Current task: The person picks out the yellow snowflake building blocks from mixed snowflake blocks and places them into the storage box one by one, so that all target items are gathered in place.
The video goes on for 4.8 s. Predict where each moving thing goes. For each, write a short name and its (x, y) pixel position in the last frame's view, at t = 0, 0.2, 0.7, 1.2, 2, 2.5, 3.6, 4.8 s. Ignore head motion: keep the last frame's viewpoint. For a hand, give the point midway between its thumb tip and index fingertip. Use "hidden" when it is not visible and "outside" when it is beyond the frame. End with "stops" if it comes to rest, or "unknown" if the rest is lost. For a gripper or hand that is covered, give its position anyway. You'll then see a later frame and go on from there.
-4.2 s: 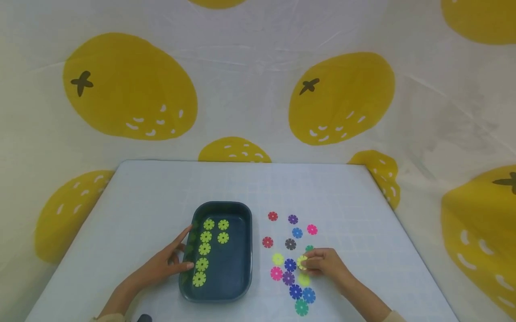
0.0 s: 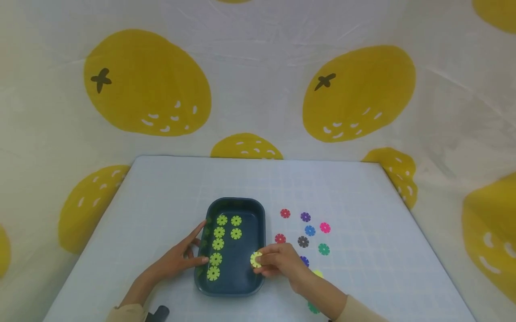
yellow snowflake block: (256, 259) (252, 258) (240, 236) (237, 230) (225, 224) (225, 230) (233, 248) (236, 249)
right hand: (253, 260) (250, 258) (237, 235) (234, 229) (222, 225) (224, 229) (234, 247) (256, 225)

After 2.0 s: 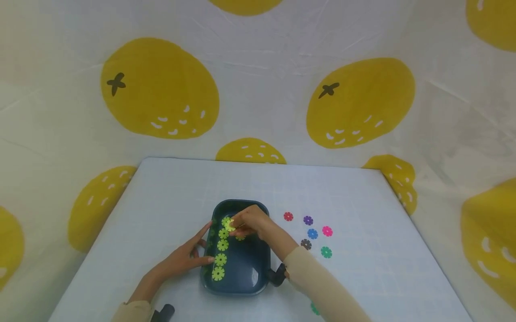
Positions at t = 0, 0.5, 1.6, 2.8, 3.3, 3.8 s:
yellow snowflake block: (231, 224) (231, 230) (238, 248) stops
right hand: (228, 225) (230, 230) (239, 247) (261, 226) (292, 255) (293, 263)

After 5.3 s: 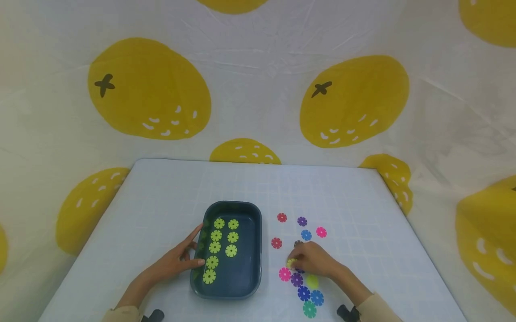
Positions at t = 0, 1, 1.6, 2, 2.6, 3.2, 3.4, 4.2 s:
yellow snowflake block: (292, 264) (285, 253) (267, 257) (259, 256) (249, 255) (237, 251) (233, 252) (222, 248)
right hand: (288, 267) (281, 252) (263, 256) (254, 256) (244, 255) (231, 252) (227, 253) (217, 250)

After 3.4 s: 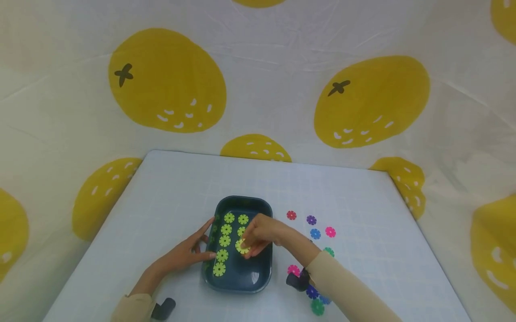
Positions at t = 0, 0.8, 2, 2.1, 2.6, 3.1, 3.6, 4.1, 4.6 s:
yellow snowflake block: (244, 247) (233, 243) (239, 258) stops
right hand: (238, 248) (228, 244) (239, 255) (238, 254) (244, 245) (311, 263) (322, 277) stops

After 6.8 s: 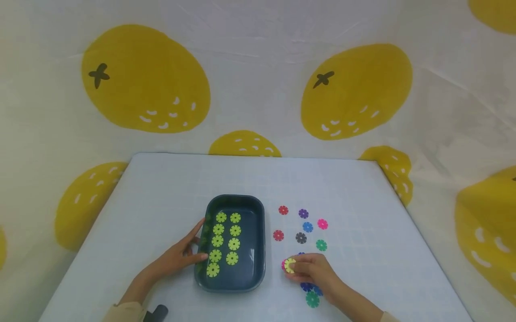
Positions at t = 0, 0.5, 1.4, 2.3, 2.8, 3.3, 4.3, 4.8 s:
yellow snowflake block: (290, 266) (282, 260) (261, 257) (241, 264) (230, 265) (227, 263) (235, 272) (231, 276)
right hand: (289, 266) (279, 262) (257, 256) (235, 266) (225, 268) (221, 266) (232, 270) (230, 268)

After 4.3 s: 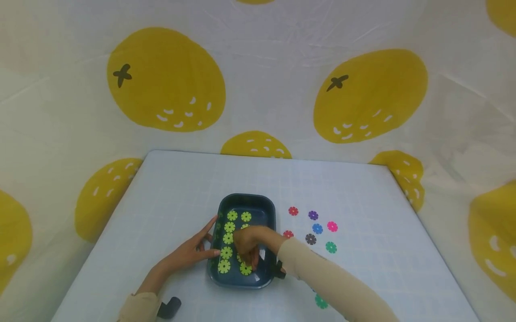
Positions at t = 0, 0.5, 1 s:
right hand: (243, 267) (241, 265) (251, 255)

